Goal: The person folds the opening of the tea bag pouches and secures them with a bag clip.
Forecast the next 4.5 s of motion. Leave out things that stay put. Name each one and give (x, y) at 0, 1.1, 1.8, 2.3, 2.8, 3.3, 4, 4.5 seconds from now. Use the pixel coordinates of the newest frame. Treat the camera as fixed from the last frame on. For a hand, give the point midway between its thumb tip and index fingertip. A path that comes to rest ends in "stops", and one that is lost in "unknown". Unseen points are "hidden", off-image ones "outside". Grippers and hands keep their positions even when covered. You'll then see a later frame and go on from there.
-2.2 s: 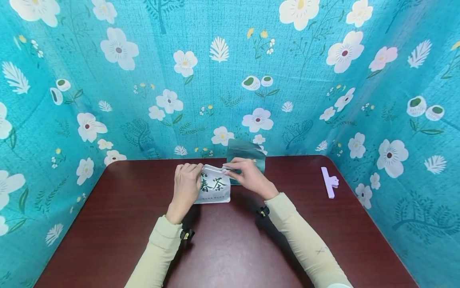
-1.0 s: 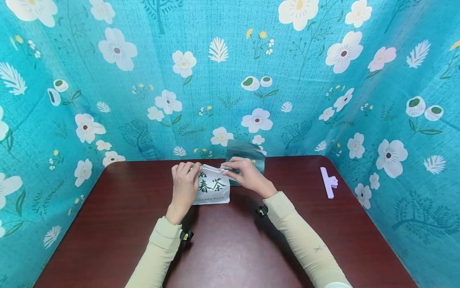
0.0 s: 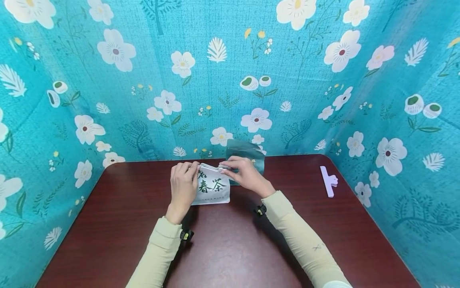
white tea pouch with green characters: (208, 186) (207, 185) (208, 185) (207, 185) (206, 185) (206, 186) (206, 186) (197, 176)
white bag clip: (212, 168) (209, 167) (207, 166) (206, 165) (205, 165) (200, 165) (199, 167) (192, 158)
left hand: (203, 166) (200, 165) (198, 165) (197, 166) (197, 165) (197, 167) (196, 168) (190, 157)
right hand: (224, 170) (220, 168) (218, 167) (216, 166) (215, 165) (205, 166) (203, 168) (196, 158)

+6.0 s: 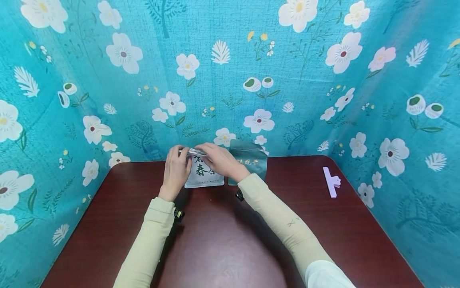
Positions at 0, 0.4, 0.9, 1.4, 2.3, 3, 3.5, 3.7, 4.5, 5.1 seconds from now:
green tea pouch with gold characters: (249, 162) (249, 162) (249, 162) (249, 162) (254, 163) (252, 164) (252, 164) (251, 165) (249, 179) (243, 185)
left hand: (194, 153) (195, 152) (185, 153) (192, 152) (245, 143) (247, 149) (247, 150) (247, 151) (245, 160) (236, 168)
right hand: (201, 154) (206, 154) (231, 150) (255, 149) (260, 150) (257, 151) (257, 151) (258, 153) (256, 163) (248, 168)

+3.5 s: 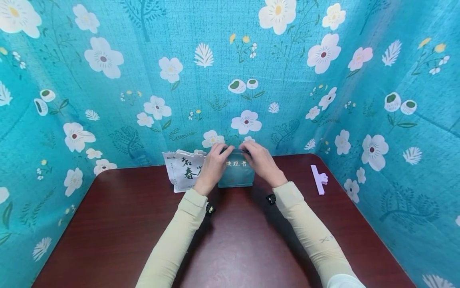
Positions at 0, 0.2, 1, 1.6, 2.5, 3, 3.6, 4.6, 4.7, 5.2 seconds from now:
green tea pouch with gold characters: (236, 166) (236, 166) (232, 180) (227, 187) stops
left hand: (234, 151) (234, 152) (231, 162) (223, 170) (229, 164) (236, 164) stops
right hand: (244, 152) (245, 154) (242, 164) (235, 170) (242, 169) stops

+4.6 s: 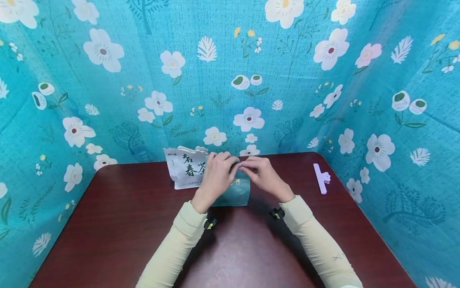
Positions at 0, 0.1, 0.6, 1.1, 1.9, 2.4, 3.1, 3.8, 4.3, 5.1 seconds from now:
left hand: (244, 163) (243, 163) (242, 162) (229, 162) (230, 161) (229, 161) (235, 162) stops

